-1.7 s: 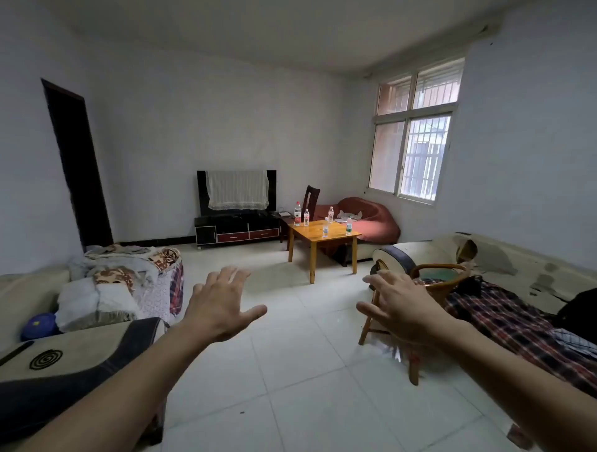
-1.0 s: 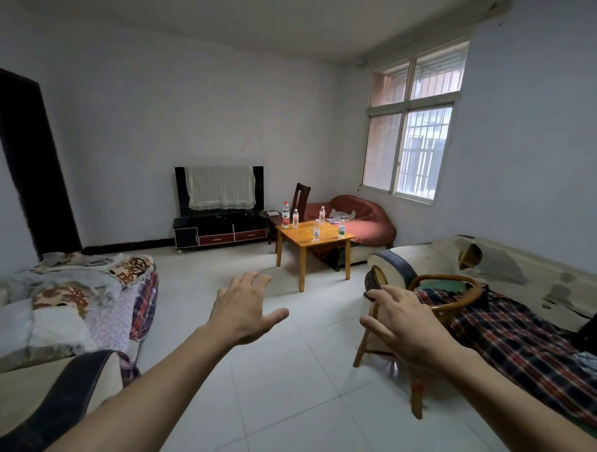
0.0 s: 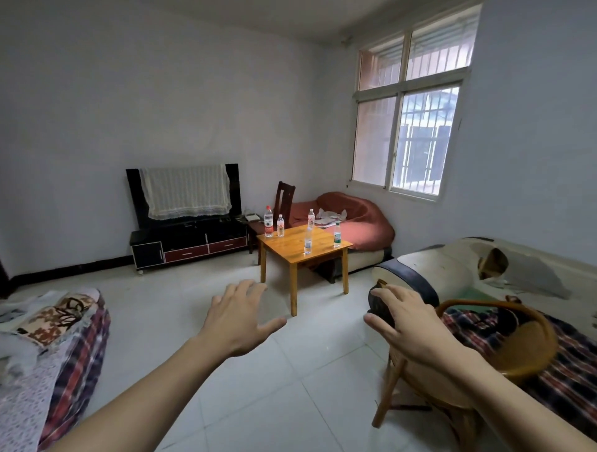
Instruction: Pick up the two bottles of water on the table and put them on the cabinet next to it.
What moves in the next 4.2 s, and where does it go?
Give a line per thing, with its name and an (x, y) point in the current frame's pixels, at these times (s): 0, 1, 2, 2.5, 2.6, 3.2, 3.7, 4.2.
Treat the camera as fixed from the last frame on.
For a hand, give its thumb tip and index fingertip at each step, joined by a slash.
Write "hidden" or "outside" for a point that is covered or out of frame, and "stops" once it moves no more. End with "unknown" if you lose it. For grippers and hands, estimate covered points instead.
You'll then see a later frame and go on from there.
left hand: (284, 314)/(266, 281) (284, 227)/(278, 219) (319, 202)/(314, 198) (327, 198)/(324, 197) (331, 198)/(327, 198) (339, 196)/(334, 196) (331, 200)/(326, 202) (322, 208)/(315, 211)
right hand: (364, 311)/(369, 286) (320, 219)/(327, 214) (342, 198)/(346, 195) (344, 195)/(348, 194) (347, 196)/(352, 195) (352, 194)/(354, 193) (342, 196)/(343, 195) (330, 206)/(327, 206)

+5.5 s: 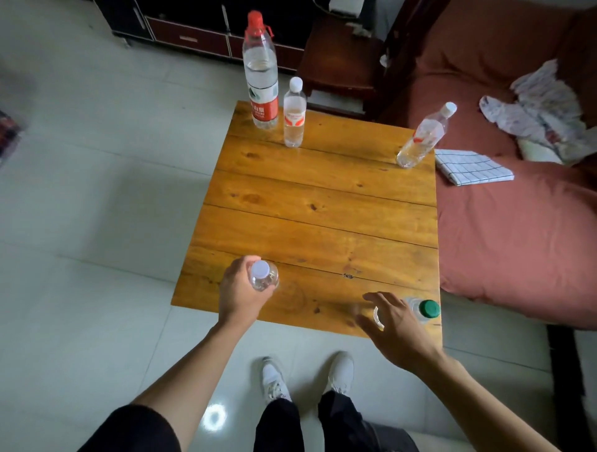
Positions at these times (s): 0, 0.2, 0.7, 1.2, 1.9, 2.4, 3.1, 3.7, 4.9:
clear water bottle with lavender cap: (263, 276) (265, 278) (317, 296) (348, 298) (344, 304) (346, 300) (355, 274) (387, 154) (194, 66)
water bottle with green cap and label: (411, 311) (411, 311) (411, 311) (411, 311) (403, 314) (402, 313) (421, 297) (542, 181) (403, 58)
left hand: (276, 288)/(260, 262) (277, 290)/(261, 265) (330, 309)/(323, 285) (365, 311)/(362, 287) (360, 317)/(353, 285) (360, 314)/(349, 284) (375, 294)/(361, 257) (451, 177)/(407, 119) (253, 77)/outside
right hand: (356, 314)/(363, 295) (360, 317)/(367, 298) (408, 312)/(414, 289) (432, 333)/(441, 306) (400, 327)/(418, 297) (397, 326)/(418, 298) (423, 308)/(440, 282) (582, 191)/outside (426, 28)/outside

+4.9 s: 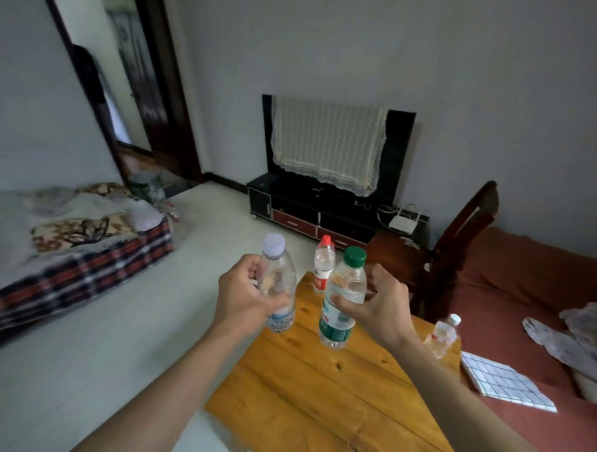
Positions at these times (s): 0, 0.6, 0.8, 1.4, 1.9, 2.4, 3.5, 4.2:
clear water bottle with lavender cap: (277, 284) (46, 335) outside outside outside outside hidden hidden
water bottle with green cap and label: (343, 298) (159, 308) (53, 334) outside outside outside outside outside
left hand: (289, 298)/(269, 274) (71, 341)/(31, 327) outside outside outside outside unknown
right hand: (330, 299)/(353, 278) (132, 318)/(157, 279) (15, 354)/(51, 306) outside outside outside outside unknown

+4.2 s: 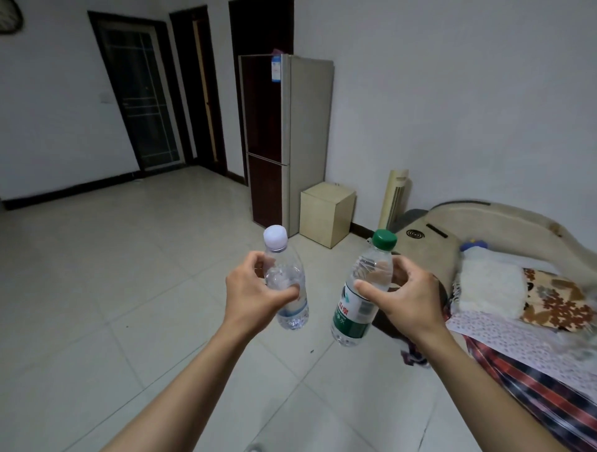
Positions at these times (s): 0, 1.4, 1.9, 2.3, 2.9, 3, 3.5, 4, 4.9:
clear water bottle with lavender cap: (285, 279) (308, 152) (300, 145) (302, 140) (326, 132) (327, 133) (332, 131) (335, 132) (329, 152)
water bottle with green cap and label: (363, 289) (339, 169) (326, 156) (327, 148) (344, 143) (345, 143) (348, 136) (352, 138) (346, 160)
left hand: (296, 289)/(276, 267) (312, 162)/(305, 154) (305, 155)/(299, 148) (306, 149)/(301, 144) (328, 140)/(325, 135) (329, 141)/(326, 136) (336, 138)/(332, 135) (337, 140)/(334, 135) (330, 161)/(327, 156)
right hand: (357, 285)/(372, 265) (333, 163)/(341, 156) (321, 150)/(327, 145) (322, 141)/(328, 138) (341, 136)/(346, 134) (342, 136)/(347, 134) (343, 131)/(349, 129) (349, 132)/(353, 132) (342, 153)/(348, 155)

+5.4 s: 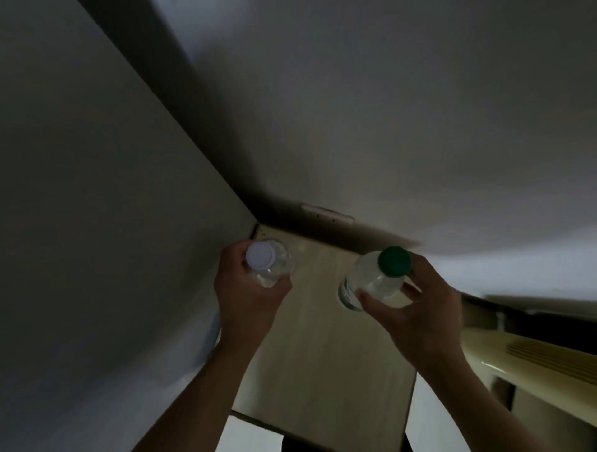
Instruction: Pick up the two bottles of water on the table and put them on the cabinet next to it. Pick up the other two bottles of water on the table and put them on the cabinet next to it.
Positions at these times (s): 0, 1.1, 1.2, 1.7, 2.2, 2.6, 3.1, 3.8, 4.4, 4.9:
water bottle with green cap and label: (372, 280) (337, 265) (337, 265) (337, 265) (337, 265) (337, 265) (337, 265) hidden hidden hidden
left hand: (288, 278)/(260, 250) (277, 297)/(247, 257) (277, 298)/(245, 258) (264, 259)/(222, 220) unknown
right hand: (358, 302)/(384, 255) (322, 285)/(343, 247) (323, 287)/(344, 246) (349, 283)/(376, 210) unknown

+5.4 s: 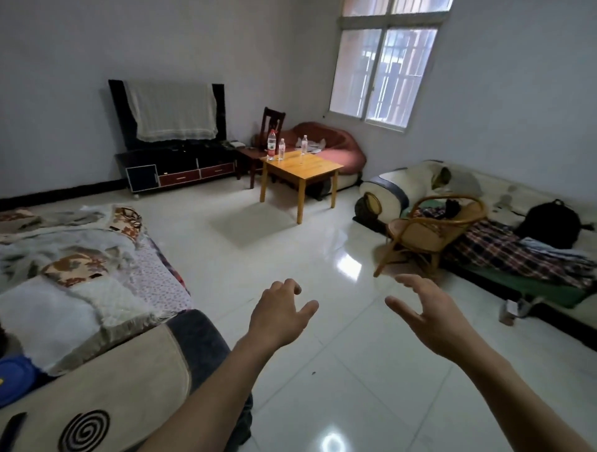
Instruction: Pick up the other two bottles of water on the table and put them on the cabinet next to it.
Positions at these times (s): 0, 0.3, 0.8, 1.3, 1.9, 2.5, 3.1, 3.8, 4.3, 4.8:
left hand: (315, 298)/(299, 287) (382, 302)/(362, 289) (379, 266)/(361, 257) (334, 221)/(324, 214) (348, 193)/(341, 190) (340, 167)/(333, 165) (310, 146)/(305, 144) (321, 134)/(316, 133) (325, 124)/(322, 124) (337, 126)/(335, 125)
right hand: (387, 300)/(393, 277) (469, 310)/(468, 290) (449, 278)/(449, 266) (388, 224)/(393, 213) (386, 189)/(391, 184) (367, 159)/(371, 156) (337, 141)/(340, 139) (340, 130)/(342, 129) (342, 121)/(345, 121) (352, 123)/(355, 122)

